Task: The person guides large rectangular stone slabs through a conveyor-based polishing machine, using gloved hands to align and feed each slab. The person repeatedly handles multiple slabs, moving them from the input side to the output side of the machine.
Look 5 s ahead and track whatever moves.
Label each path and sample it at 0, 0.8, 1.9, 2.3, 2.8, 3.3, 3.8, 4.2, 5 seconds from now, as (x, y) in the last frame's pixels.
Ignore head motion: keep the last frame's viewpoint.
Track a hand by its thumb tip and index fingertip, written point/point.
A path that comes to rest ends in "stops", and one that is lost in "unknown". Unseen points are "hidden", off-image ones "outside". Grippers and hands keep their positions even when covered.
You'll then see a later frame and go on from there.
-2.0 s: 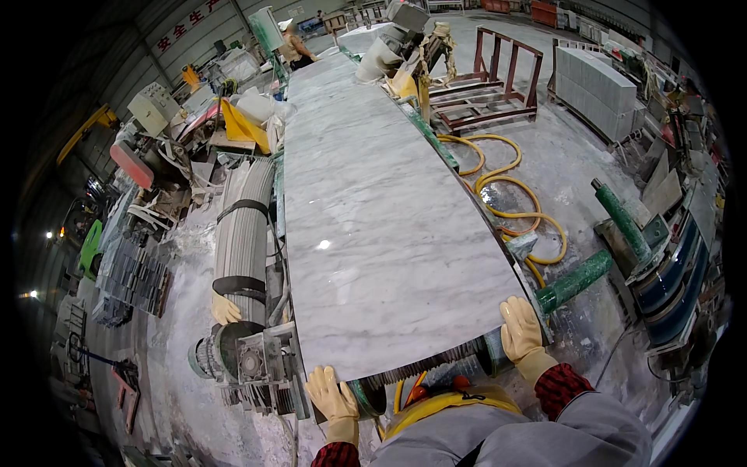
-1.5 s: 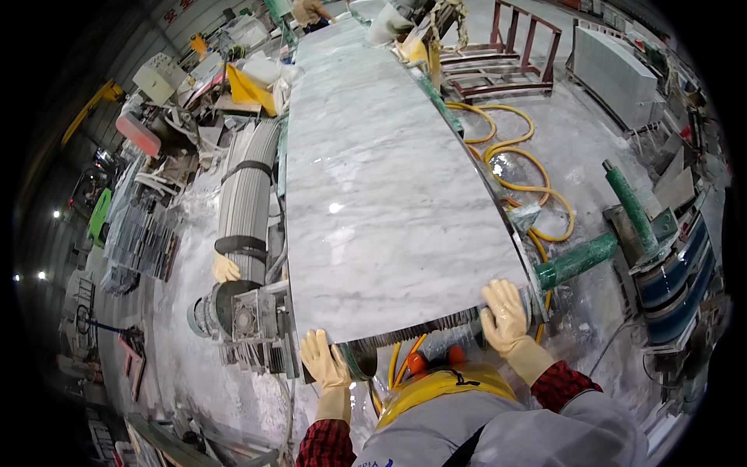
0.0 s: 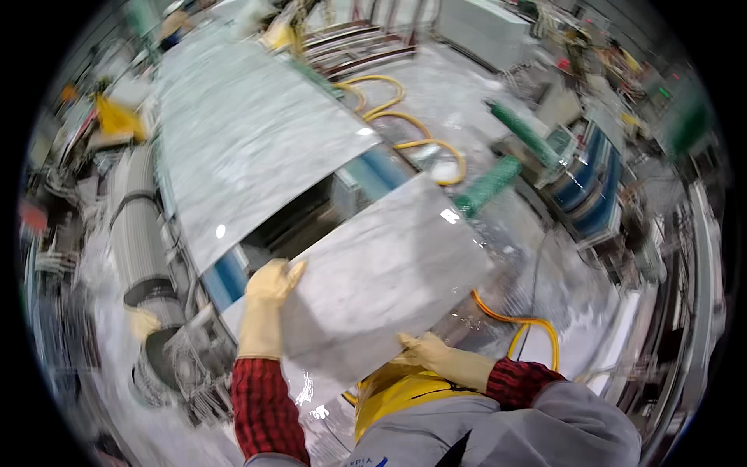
white-grey marble slab: (368, 284) (492, 192) (564, 225) (574, 212) (588, 182) (591, 170) (595, 163) (599, 157) (601, 153)
left hand: (305, 268)/(285, 268) (398, 208)/(378, 219) (540, 205)/(530, 212) (544, 195)/(539, 206) (549, 187)/(544, 195) (555, 180)/(554, 192) (560, 169)/(562, 179) (566, 162)/(567, 171) (573, 160)/(573, 170)
right hand: (397, 336)/(395, 340) (492, 259)/(484, 257) (581, 253)/(583, 242) (575, 274)/(567, 278) (589, 244)/(584, 247) (589, 222)/(578, 222) (591, 210)/(581, 210) (596, 203)/(586, 202) (599, 200)/(590, 200)

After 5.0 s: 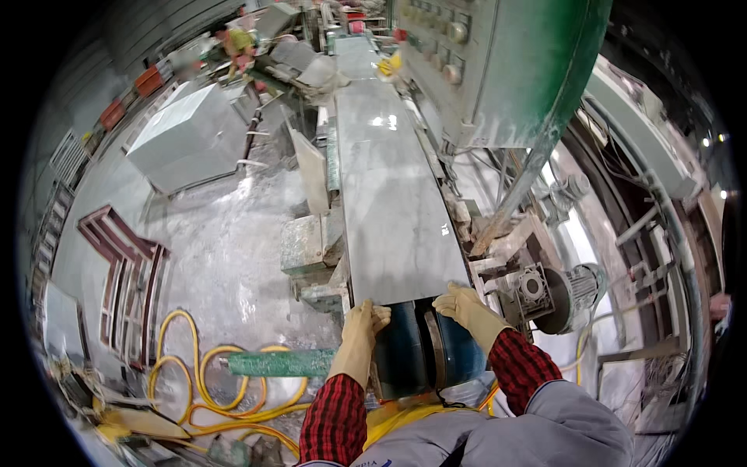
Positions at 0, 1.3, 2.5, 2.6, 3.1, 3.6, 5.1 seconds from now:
left hand: (367, 300)/(379, 307) outside outside outside unknown
right hand: (448, 280)/(436, 298) outside outside outside outside outside outside

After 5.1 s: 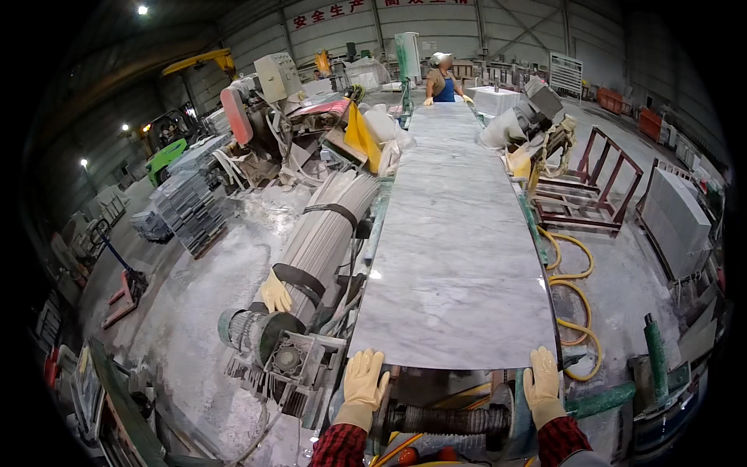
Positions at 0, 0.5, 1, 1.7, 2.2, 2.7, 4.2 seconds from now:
left hand: (388, 374)/(380, 354) (388, 374)/(381, 355) (388, 377)/(381, 356) (386, 380)/(379, 359) (387, 381)/(379, 361) (386, 383)/(379, 363) (383, 388)/(377, 370)
right hand: (528, 373)/(536, 354) (529, 375)/(536, 355) (530, 376)/(537, 358) (530, 379)/(537, 360) (530, 381)/(537, 362) (530, 383)/(537, 363) (530, 387)/(538, 369)

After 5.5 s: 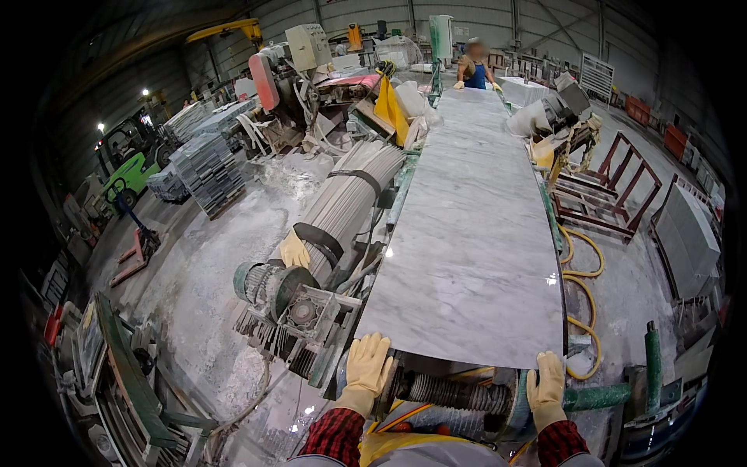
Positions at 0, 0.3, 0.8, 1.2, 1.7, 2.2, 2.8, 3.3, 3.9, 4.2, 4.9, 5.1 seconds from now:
white-grey marble slab: (466, 308) (466, 308) (466, 308) (466, 308) (466, 308) (466, 308) (466, 308) (466, 308) (466, 308) (466, 308) (455, 348) (449, 348)
left hand: (390, 359)/(386, 340) (392, 360)/(389, 341) (391, 362)/(387, 344) (390, 364)/(386, 346) (391, 367)/(385, 348) (389, 369)/(385, 350) (388, 371)/(383, 352) (389, 374)/(383, 354) (388, 375)/(383, 355) (389, 375)/(384, 354) (392, 379)/(385, 357) (393, 381)/(386, 359)
right hand: (533, 374)/(543, 358) (535, 376)/(544, 358) (534, 377)/(543, 360) (535, 379)/(543, 362) (535, 381)/(543, 364) (534, 384)/(543, 366) (535, 387)/(544, 368) (536, 388)/(544, 369) (535, 385)/(543, 367) (531, 385)/(540, 368) (478, 370)/(463, 371) (483, 364)/(468, 366)

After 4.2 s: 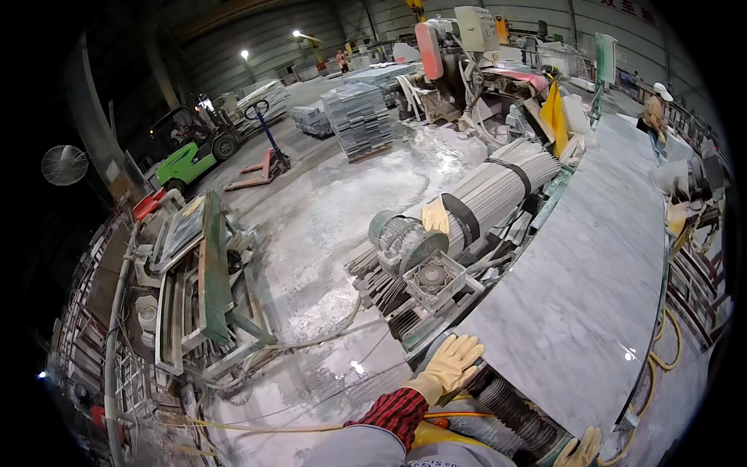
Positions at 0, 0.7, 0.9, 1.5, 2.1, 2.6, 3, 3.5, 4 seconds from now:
white-grey marble slab: (557, 354) (548, 367) (544, 366) (525, 383) (535, 387) (542, 390) (530, 399) (559, 448) hidden
left hand: (474, 368)/(480, 345) (474, 372)/(480, 349) (475, 374)/(481, 351) (493, 381)/(508, 359) (539, 362)/(548, 337) (548, 361)/(538, 345) (537, 380)/(524, 360) (567, 427)/(563, 404) outside
right hand: (576, 438)/(592, 426) (544, 401)/(530, 396) (550, 397)/(536, 394) (502, 446)/(497, 440) (490, 452)/(499, 447) (473, 463)/(485, 459) (478, 452)/(485, 449) outside unknown

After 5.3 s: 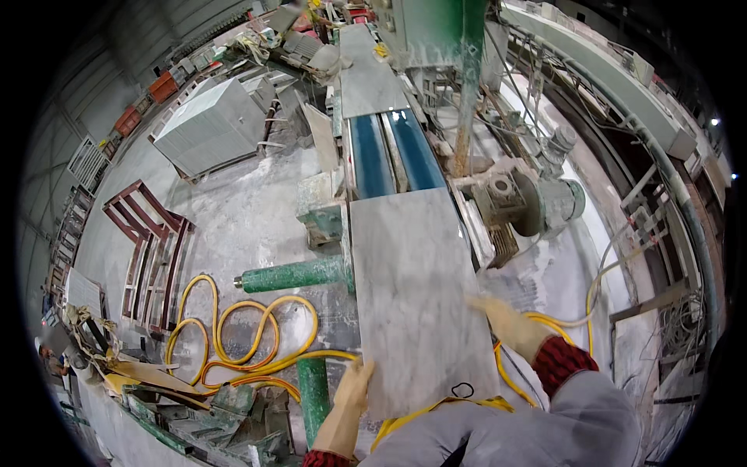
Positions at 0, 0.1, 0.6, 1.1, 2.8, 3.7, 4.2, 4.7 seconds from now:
white-grey marble slab: (418, 298) (418, 283) (401, 196) (398, 192) (389, 149) hidden hidden hidden
left hand: (373, 364)/(371, 364) (380, 386)/(380, 387) (366, 289)/(374, 297) (370, 275)/(384, 283) (378, 315)/(395, 322) outside outside outside
right hand: (474, 315)/(467, 308) (477, 351)/(472, 353) (471, 269)/(462, 281) (456, 259)/(443, 277) (436, 196)/(432, 198) (294, 460)/(304, 458) outside outside

